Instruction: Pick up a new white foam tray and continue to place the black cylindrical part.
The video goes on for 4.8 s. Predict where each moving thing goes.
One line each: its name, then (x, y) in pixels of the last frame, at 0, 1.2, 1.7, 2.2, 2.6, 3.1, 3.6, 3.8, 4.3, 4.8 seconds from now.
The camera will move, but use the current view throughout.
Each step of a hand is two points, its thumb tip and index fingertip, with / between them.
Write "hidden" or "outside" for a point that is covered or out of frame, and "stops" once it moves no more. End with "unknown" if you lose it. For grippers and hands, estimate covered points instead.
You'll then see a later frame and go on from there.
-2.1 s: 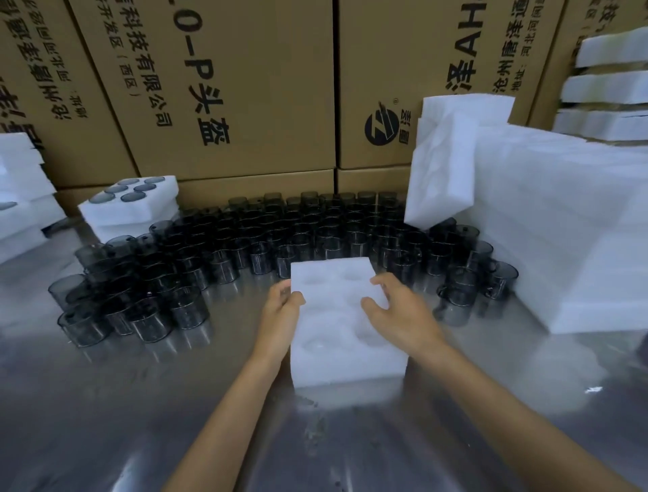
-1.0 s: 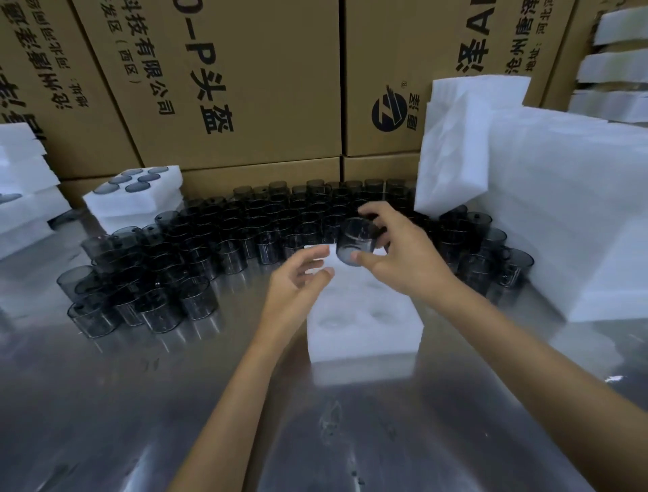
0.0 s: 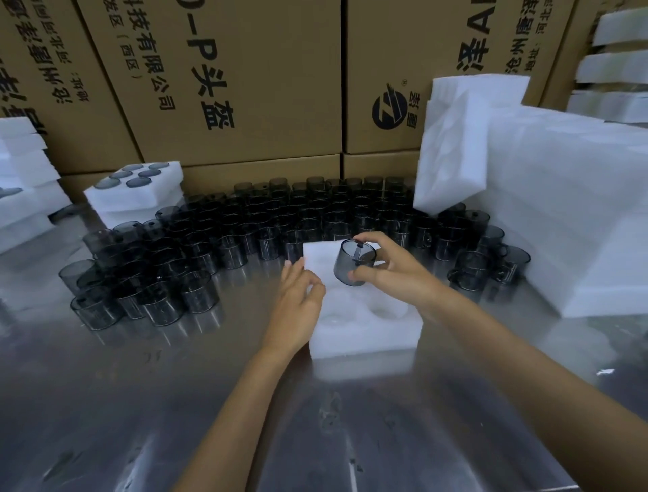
black translucent cup: (355, 262) (322, 279) (302, 284) (303, 290) (305, 292) (307, 293) (308, 295) (317, 296) stops
black translucent cup: (198, 291) (198, 291) (198, 291) (198, 291) (198, 291) (198, 291) (198, 291) (209, 289) (235, 283) (335, 260)
left hand: (321, 285)/(327, 297) (281, 274)/(297, 261) (303, 281)/(303, 262) (313, 291)/(304, 268) (317, 293)/(306, 269) (316, 299)/(305, 276) (312, 294)/(305, 277) (230, 279)/(208, 261) (243, 289)/(237, 286) (347, 283)/(321, 235)
right hand: (348, 271)/(350, 238) (307, 296)/(321, 257) (292, 301)/(308, 269) (305, 316)/(311, 259) (315, 321)/(312, 263) (324, 321)/(318, 274) (324, 323)/(315, 277) (322, 311)/(314, 278) (337, 276)/(333, 260) (340, 281)/(346, 236)

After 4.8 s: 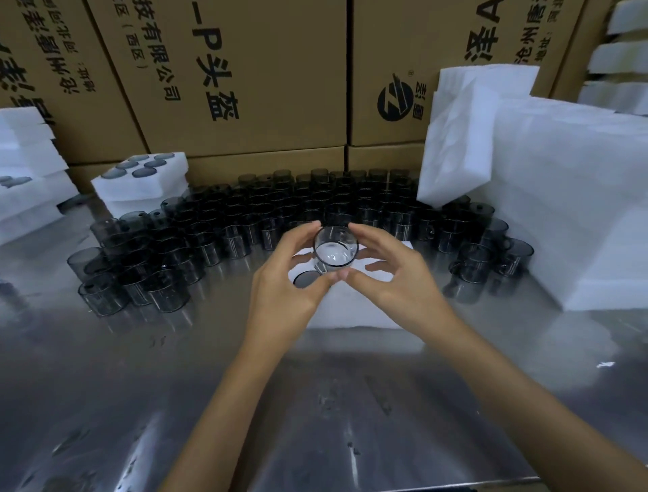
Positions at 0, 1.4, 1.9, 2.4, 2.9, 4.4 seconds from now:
black translucent cup: (335, 249) (356, 277) (357, 279) (356, 282) (357, 286) (361, 286)
black translucent cup: (473, 264) (473, 264) (473, 264) (473, 264) (473, 259) (401, 272)
left hand: (346, 272)/(321, 224) (361, 294)/(348, 260) (354, 279)/(349, 260) (352, 286)/(344, 265) (349, 281)/(349, 274) (408, 289)/(399, 256)
right hand: (341, 270)/(346, 226) (367, 296)/(371, 255) (367, 308)/(367, 256) (365, 316)/(365, 266) (463, 269)/(470, 249) (427, 273)/(410, 250)

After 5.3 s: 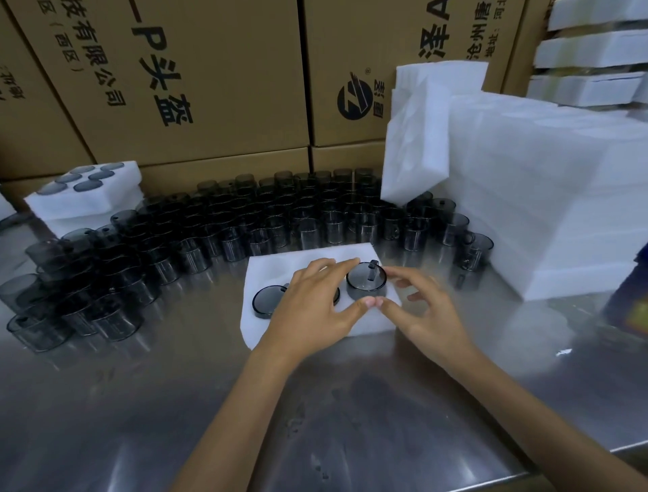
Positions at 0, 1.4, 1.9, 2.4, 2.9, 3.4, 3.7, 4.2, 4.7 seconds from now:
black translucent cup: (415, 233) (415, 233) (415, 233) (383, 230) (358, 241) (350, 249) (351, 253) (352, 258) (350, 260)
left hand: (374, 296)/(356, 255) (349, 275)/(358, 272) (313, 250)/(328, 250) (312, 248)/(326, 246) (335, 246)/(342, 244) (343, 267)/(341, 238) (342, 268)/(345, 237) (313, 271)/(341, 254) (315, 270)/(338, 240)
right hand: (376, 299)/(379, 269) (396, 272)/(390, 253) (374, 238)/(380, 214) (373, 236)/(387, 235) (364, 245)/(368, 222) (352, 262)/(356, 229) (355, 256)/(353, 235) (351, 262)/(350, 244) (407, 249)/(416, 232)

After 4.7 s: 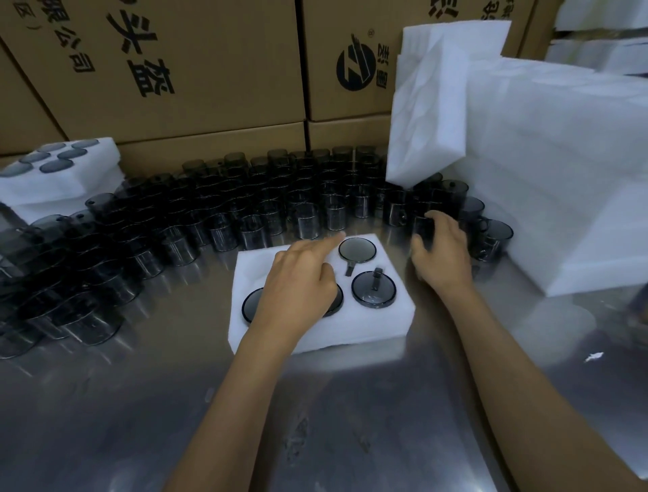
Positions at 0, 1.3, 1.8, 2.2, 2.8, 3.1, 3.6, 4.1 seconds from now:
black translucent cup: (425, 229) (324, 237) (313, 243) (310, 248) (309, 250) (309, 254) stops
left hand: (316, 265)/(341, 230) (326, 258)/(304, 259) (301, 233)/(295, 236) (302, 238)/(298, 232) (302, 242)/(297, 231) (301, 246)/(297, 238) (301, 251)/(295, 238) (287, 250)/(294, 238)
right hand: (416, 238)/(426, 218) (342, 243)/(342, 226) (337, 261)/(329, 218) (336, 268)/(327, 233) (329, 265)/(321, 221) (337, 253)/(318, 233) (338, 254)/(319, 244) (434, 238)/(450, 218)

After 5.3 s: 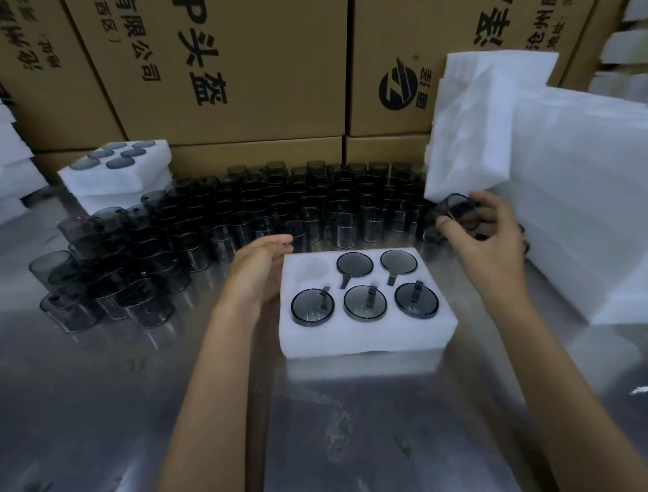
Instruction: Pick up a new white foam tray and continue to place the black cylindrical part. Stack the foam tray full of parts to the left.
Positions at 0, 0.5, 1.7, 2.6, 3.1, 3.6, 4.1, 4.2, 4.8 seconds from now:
white foam tray: (366, 301) (366, 301) (367, 301) (366, 298) (339, 260) (281, 182) (145, 120) (126, 131) (106, 136)
black translucent cup: (312, 306) (312, 306) (312, 306) (312, 306) (282, 236) (236, 131) (121, 85) (103, 106) (108, 111)
black translucent cup: (364, 302) (364, 302) (364, 302) (364, 302) (340, 253) (243, 161) (116, 100) (100, 116) (96, 115)
black translucent cup: (416, 300) (416, 300) (416, 300) (416, 300) (402, 274) (255, 200) (109, 120) (95, 130) (81, 121)
black translucent cup: (398, 263) (398, 263) (398, 263) (398, 263) (407, 233) (320, 196) (162, 115) (138, 117) (124, 129)
black translucent cup: (354, 265) (354, 265) (354, 265) (354, 265) (354, 220) (303, 161) (163, 96) (139, 104) (134, 122)
black translucent cup: (458, 216) (301, 260) (308, 268) (312, 266) (305, 207) (289, 133) (163, 79) (140, 95) (142, 117)
left hand: (283, 250)/(295, 239) (297, 233)/(305, 241) (300, 263)/(298, 251) (297, 275)/(302, 303) (237, 240)/(272, 238) (282, 224)/(269, 213) (143, 124)/(148, 136) (125, 126)/(134, 137) (102, 126)/(90, 136)
right hand: (440, 217)/(467, 197) (281, 249)/(315, 241) (298, 273)/(311, 250) (405, 255)/(416, 285) (411, 227)/(382, 235) (310, 202)/(326, 213) (248, 215)/(260, 203) (255, 220)/(267, 203) (259, 221)/(266, 203)

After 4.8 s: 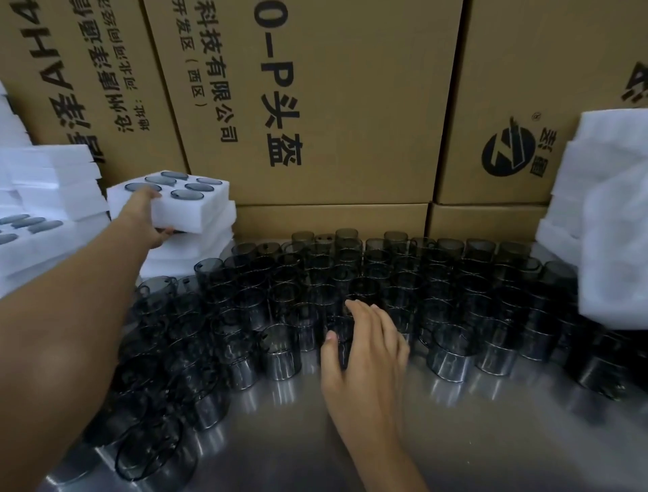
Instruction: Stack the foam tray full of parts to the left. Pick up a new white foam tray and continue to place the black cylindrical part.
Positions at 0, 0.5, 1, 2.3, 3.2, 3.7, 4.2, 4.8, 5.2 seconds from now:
white foam tray: (620, 249) (620, 249) (620, 249) (613, 226) outside outside stops
black translucent cup: (142, 188) (143, 194) (130, 196) hidden hidden hidden hidden hidden hidden
black translucent cup: (187, 195) (177, 195) (168, 198) hidden hidden hidden hidden hidden hidden
black translucent cup: (157, 454) (157, 454) (157, 454) (157, 454) (157, 454) (157, 454) (157, 454) (178, 440) (445, 463)
left hand: (166, 190)/(153, 200) (159, 194)/(139, 204) (321, 247)/(286, 214) outside (413, 483)/(380, 414) (394, 456)/(384, 417) (349, 426)/(369, 418) (219, 461)/(218, 407) (476, 452)/(468, 398)
right hand: (332, 334)/(342, 303) (331, 335)/(338, 309) (337, 343)/(342, 319) outside outside (587, 429)/(570, 414) (588, 420)/(568, 391) outside outside/(539, 432)

